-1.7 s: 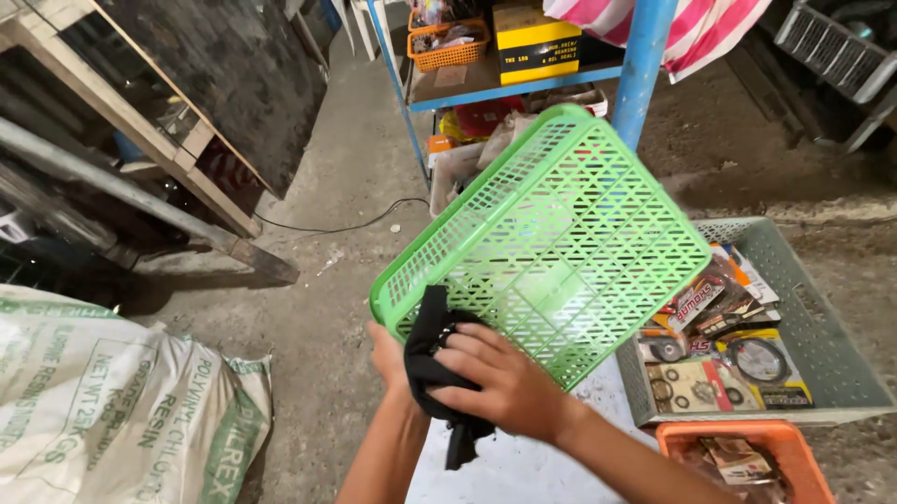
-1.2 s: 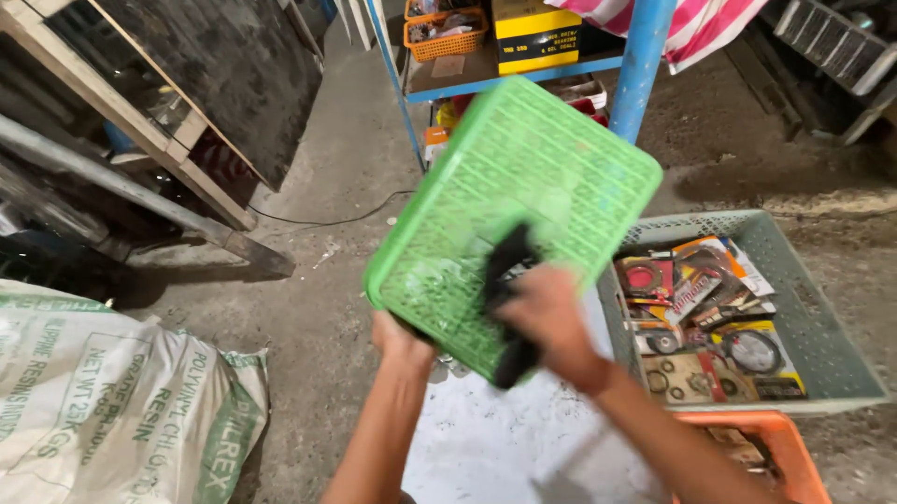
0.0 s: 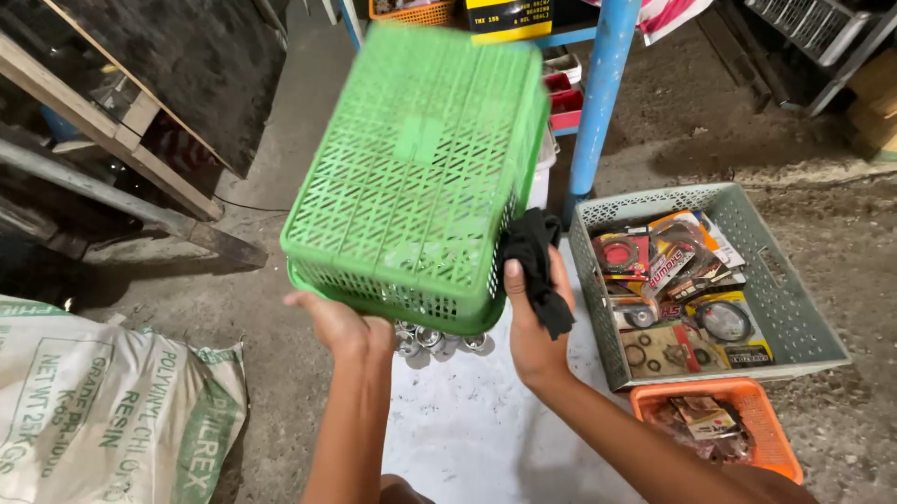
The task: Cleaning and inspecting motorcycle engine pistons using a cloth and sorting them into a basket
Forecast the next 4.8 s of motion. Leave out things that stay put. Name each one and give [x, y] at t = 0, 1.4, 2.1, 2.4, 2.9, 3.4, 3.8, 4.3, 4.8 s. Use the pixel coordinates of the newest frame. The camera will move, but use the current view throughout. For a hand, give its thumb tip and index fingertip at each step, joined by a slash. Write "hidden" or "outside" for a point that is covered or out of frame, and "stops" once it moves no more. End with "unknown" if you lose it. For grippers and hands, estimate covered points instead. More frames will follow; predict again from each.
green plastic basket: [418, 175] [372, 266] [399, 267] [391, 250] [437, 286] [441, 306] [434, 304] [457, 323] [454, 322]
black cloth: [537, 266] [476, 281] [487, 288] [461, 301] [491, 262] [501, 263] [493, 272] [512, 241] [505, 247]
left hand: [282, 281]/[322, 279] [383, 283]/[437, 288] [457, 305]/[419, 252] [462, 340]/[433, 276] [452, 301]/[445, 262] [415, 301]/[437, 288] [381, 285]/[392, 282] [417, 304]/[438, 294] [463, 340]/[474, 316]
right hand: [508, 264]/[527, 237] [470, 295]/[455, 273] [480, 309]/[469, 280] [443, 338]/[435, 307] [498, 286]/[463, 257] [504, 289]/[471, 263] [495, 297]/[467, 286] [521, 274]/[487, 224] [530, 287]/[478, 239]

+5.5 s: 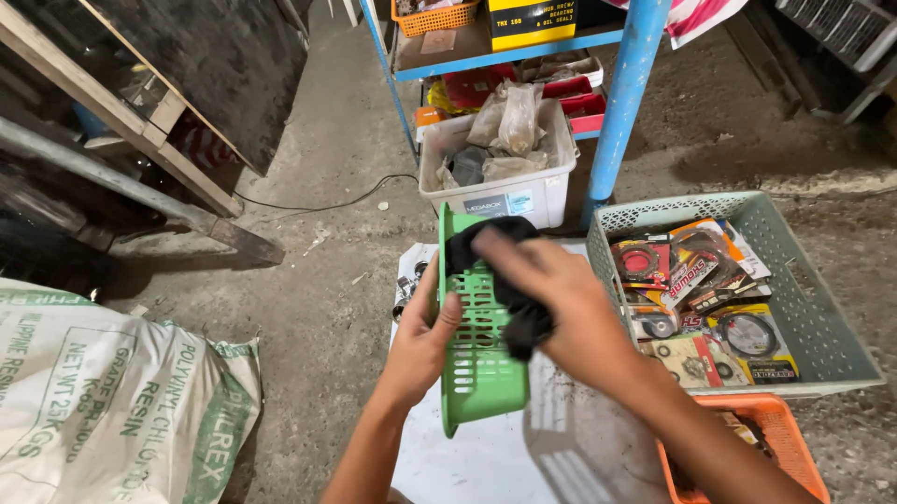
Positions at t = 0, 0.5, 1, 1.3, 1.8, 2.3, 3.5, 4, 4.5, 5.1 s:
green plastic basket: [482, 322] [503, 356] [475, 327] [474, 307] [446, 274] [448, 284] [502, 315] [513, 344] stops
black cloth: [502, 273] [514, 288] [464, 343] [474, 328] [560, 265] [541, 352] [507, 360] [485, 330] [479, 339] [527, 275]
silver engine piston: hidden hidden hidden hidden hidden [373, 320] [373, 320] [462, 310] [459, 317] [473, 289]
left hand: [457, 298]/[445, 251] [514, 332]/[515, 294] [422, 282]/[442, 249] [451, 285]/[440, 253] [481, 341]/[507, 308] [481, 392]/[508, 383] [495, 395]/[496, 406] [461, 330]/[448, 295] [455, 341]/[452, 307] [493, 315]/[477, 276]
right hand: [514, 305]/[481, 252] [512, 298]/[493, 261] [469, 364]/[441, 341] [496, 359]/[456, 341] [553, 216]/[553, 240] [529, 339]/[541, 331] [495, 371]/[508, 345] [481, 330]/[487, 310] [481, 322]/[482, 315] [538, 225]/[531, 236]

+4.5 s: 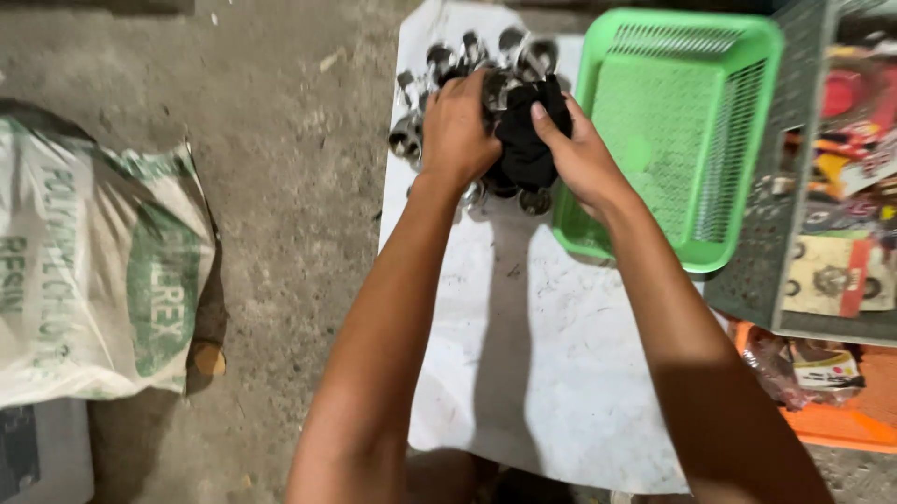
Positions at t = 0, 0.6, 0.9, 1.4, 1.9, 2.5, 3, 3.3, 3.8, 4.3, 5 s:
black cloth: [530, 137] [747, 33] [739, 95] outside [800, 182] [813, 277] [796, 245] [828, 307] outside [795, 306] [744, 312]
silver engine piston: [496, 92] [584, 69] [629, 35] hidden [818, 163] [741, 141] [788, 226] hidden [761, 195] [723, 225] [754, 274]
left hand: [485, 131]/[485, 72] [613, 136]/[585, 26] [666, 93]/outside outside [848, 106]/outside [669, 27]/[768, 35] [802, 88]/[860, 74] unknown
right hand: [539, 112]/[538, 94] outside [721, 137]/outside [883, 108]/outside [756, 172]/[843, 14] outside [786, 154]/[799, 27] [762, 233]/outside unknown

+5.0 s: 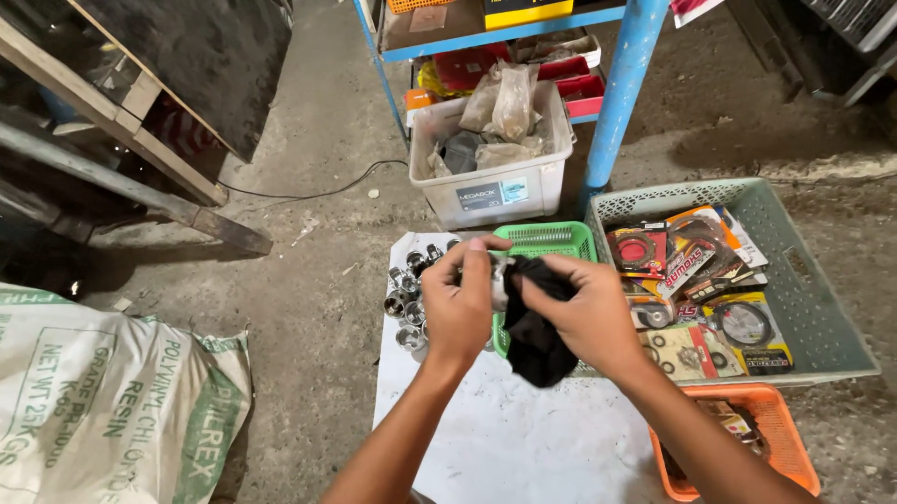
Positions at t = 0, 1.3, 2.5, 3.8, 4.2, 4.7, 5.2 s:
black cloth: [538, 322] [556, 339] [551, 346] [513, 343] [549, 377] [511, 315] [491, 342]
silver engine piston: [498, 280] [485, 275] [466, 276] [468, 269] [477, 285] [467, 276] [466, 277]
left hand: [480, 246]/[516, 245] [458, 253]/[487, 251] [426, 251]/[463, 249] [436, 249]/[466, 243] [445, 258]/[483, 261] [431, 246]/[461, 238] [442, 247]/[466, 249]
right hand: [519, 288]/[522, 283] [532, 309]/[512, 293] [555, 282]/[535, 264] [505, 323]/[486, 271] [528, 327]/[498, 296] [505, 310]/[491, 269] [484, 325]/[478, 286]

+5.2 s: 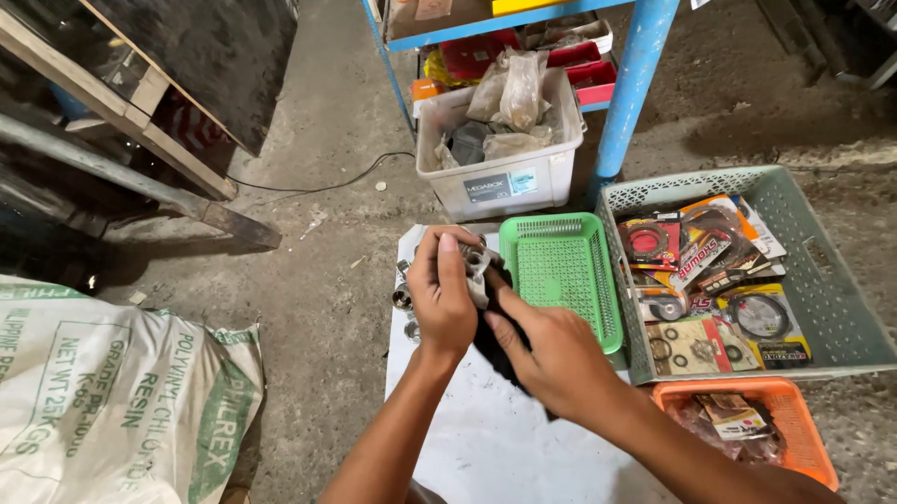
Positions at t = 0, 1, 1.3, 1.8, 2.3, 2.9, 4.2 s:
black cloth: [502, 340] [505, 294] [522, 341] [516, 314] [537, 343] [534, 288] [551, 333]
silver engine piston: [475, 273] [462, 265] [480, 272] [467, 264] [495, 273] stops
left hand: [451, 242]/[475, 244] [430, 236]/[473, 240] [447, 249]/[488, 251] [427, 236]/[480, 235] [474, 248]/[509, 247] [462, 239]/[511, 237] [488, 237]/[514, 255]
right hand: [495, 322]/[488, 283] [507, 310]/[478, 270] [515, 324]/[485, 292] [525, 321]/[500, 250] [527, 337]/[495, 281] [538, 308]/[511, 269] [546, 318]/[525, 296]

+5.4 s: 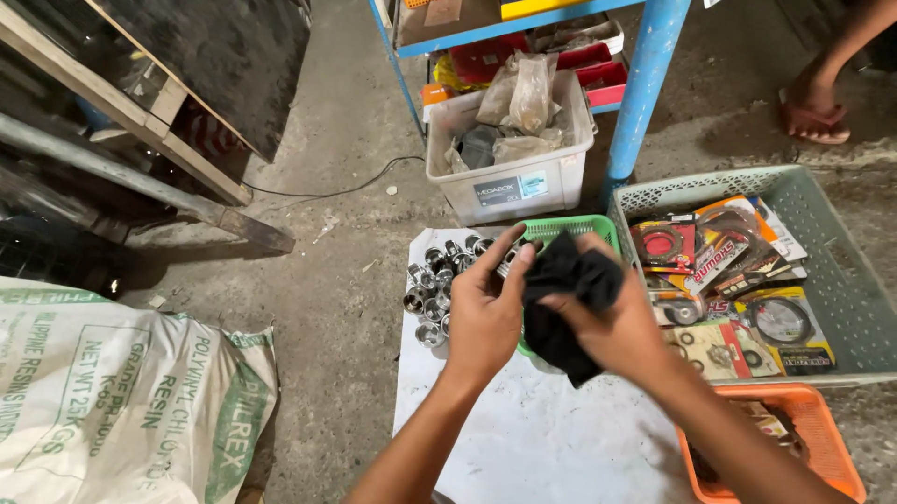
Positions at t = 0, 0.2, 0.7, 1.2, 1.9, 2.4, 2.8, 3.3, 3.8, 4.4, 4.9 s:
black cloth: [568, 301] [568, 298] [586, 294] [596, 294] [586, 293] [590, 299] [594, 299] [575, 293] [593, 295] [632, 257] [584, 265]
silver engine piston: [516, 263] [513, 266] [525, 273] [544, 260] [537, 256] [536, 260] [535, 265] [532, 256] [548, 246] [558, 264] [531, 256]
left hand: [533, 252]/[531, 224] [530, 258]/[527, 231] [535, 262]/[528, 233] [549, 258]/[555, 230] [552, 261]/[546, 236] [538, 254]/[545, 243] [534, 252]/[550, 249] [508, 232]/[535, 243] [565, 276]/[546, 209] [587, 304]/[559, 231] [569, 281]/[531, 220]
right hand: [534, 301]/[556, 265] [535, 295]/[558, 281] [562, 255]/[575, 250] [596, 237]/[603, 231] [573, 253]/[586, 273] [568, 281]/[582, 272] [569, 281]/[583, 267] [558, 297]/[562, 263] [575, 275]/[584, 270] [614, 243]/[637, 223] [570, 267]/[578, 226]

